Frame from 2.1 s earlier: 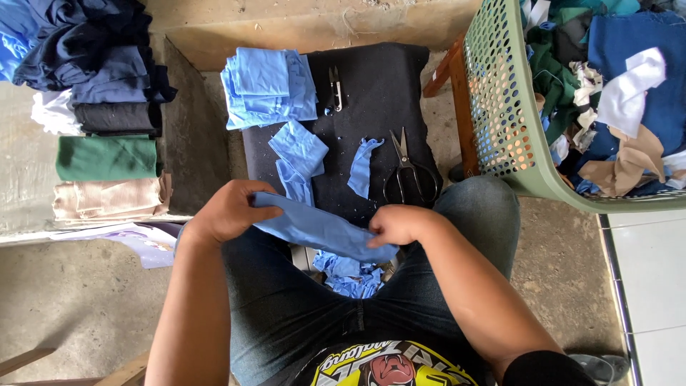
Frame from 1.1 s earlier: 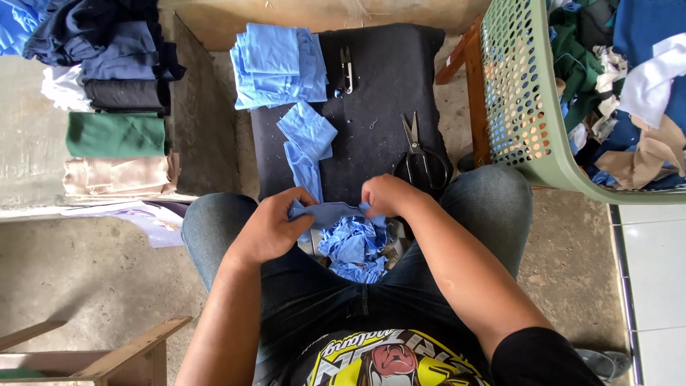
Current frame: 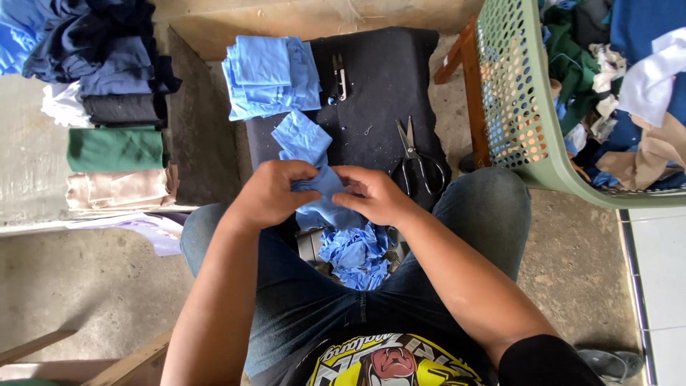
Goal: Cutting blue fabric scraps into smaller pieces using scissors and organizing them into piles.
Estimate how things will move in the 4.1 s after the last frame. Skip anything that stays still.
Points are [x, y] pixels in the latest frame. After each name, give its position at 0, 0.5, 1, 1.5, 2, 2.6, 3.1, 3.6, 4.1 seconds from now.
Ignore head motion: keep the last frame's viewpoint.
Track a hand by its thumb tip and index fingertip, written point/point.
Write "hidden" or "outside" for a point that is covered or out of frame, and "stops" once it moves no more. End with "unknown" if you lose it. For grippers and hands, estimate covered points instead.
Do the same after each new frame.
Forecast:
large light blue fabric piece: [325, 198] [336, 189] [326, 191] [330, 196] [333, 199] [335, 209] [326, 215] [338, 206] [331, 200]
left hand: [320, 196]/[319, 174] [318, 189]/[314, 190] [305, 175]/[306, 175] [327, 186]/[317, 180] [312, 192]/[311, 186] [310, 205]/[311, 199] [307, 196]/[315, 192] [325, 197]/[330, 183] [301, 198]/[304, 202]
right hand: [328, 202]/[321, 174] [350, 171]/[351, 172] [355, 172]/[350, 173] [356, 172]/[352, 165] [357, 181]/[352, 173] [359, 196]/[353, 186] [351, 206]/[341, 185] [332, 198]/[343, 199] [353, 171]/[355, 172]

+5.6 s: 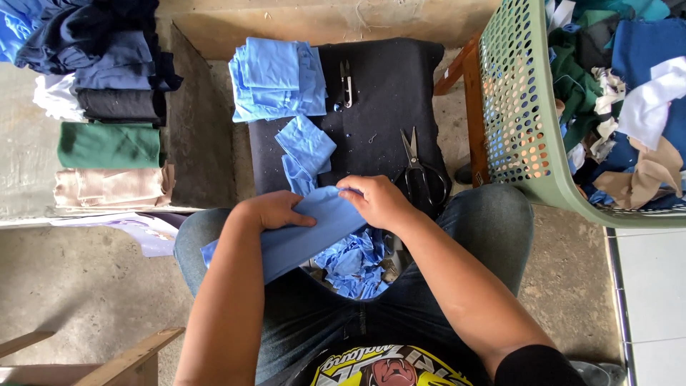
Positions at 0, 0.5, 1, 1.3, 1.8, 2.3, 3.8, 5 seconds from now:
large light blue fabric piece: [300, 233] [330, 191] stops
black-handled scissors: [416, 167] [416, 167] [416, 167] [431, 156] [457, 164] [504, 219] [463, 175] [463, 165]
left hand: [318, 224]/[312, 214] [297, 176]/[286, 158] [371, 208]/[371, 180] [379, 203]/[385, 183] [383, 195]/[382, 187] [385, 187]/[384, 188] [392, 183]/[374, 157] [393, 191]/[394, 186]
right hand: [342, 193]/[336, 188] [378, 167]/[377, 160] [409, 168]/[410, 163] [402, 198]/[420, 182] [415, 199]/[434, 179] [432, 204]/[439, 221] [407, 221]/[414, 228] [409, 215]/[420, 229]

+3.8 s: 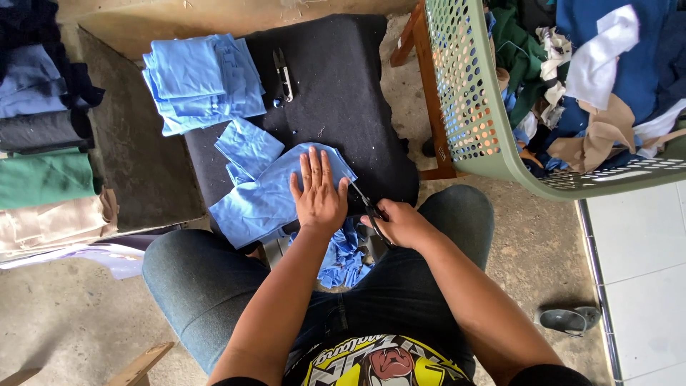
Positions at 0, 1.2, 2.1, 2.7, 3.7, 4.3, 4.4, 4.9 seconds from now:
left hand: [346, 179]/[324, 153] [350, 185]/[349, 180] stops
right hand: [364, 219]/[374, 222] [366, 212]/[379, 223] [362, 208]/[381, 230] [362, 211]/[382, 230] stops

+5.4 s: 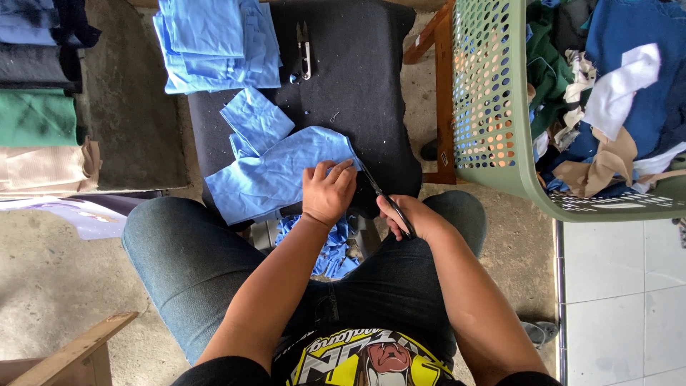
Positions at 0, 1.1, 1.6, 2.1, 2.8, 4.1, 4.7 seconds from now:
black-handled scissors: [381, 194] [375, 192] [375, 193] [374, 194] [372, 194] [370, 191] [367, 189]
right hand: [376, 194]/[383, 218] [361, 188]/[376, 216] [363, 187]/[377, 215] [360, 190]/[381, 217] [359, 192]/[381, 218] [352, 183]/[371, 215] [351, 183]/[371, 214]

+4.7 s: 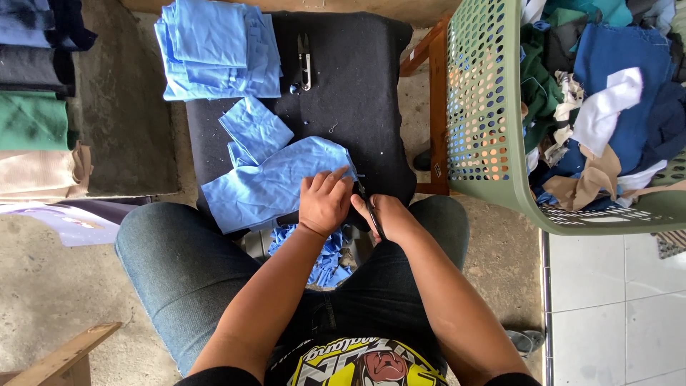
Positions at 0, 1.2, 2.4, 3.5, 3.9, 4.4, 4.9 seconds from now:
right hand: [350, 194]/[369, 224] [348, 199]/[366, 225] [348, 198]/[363, 226] [342, 188]/[355, 221] stops

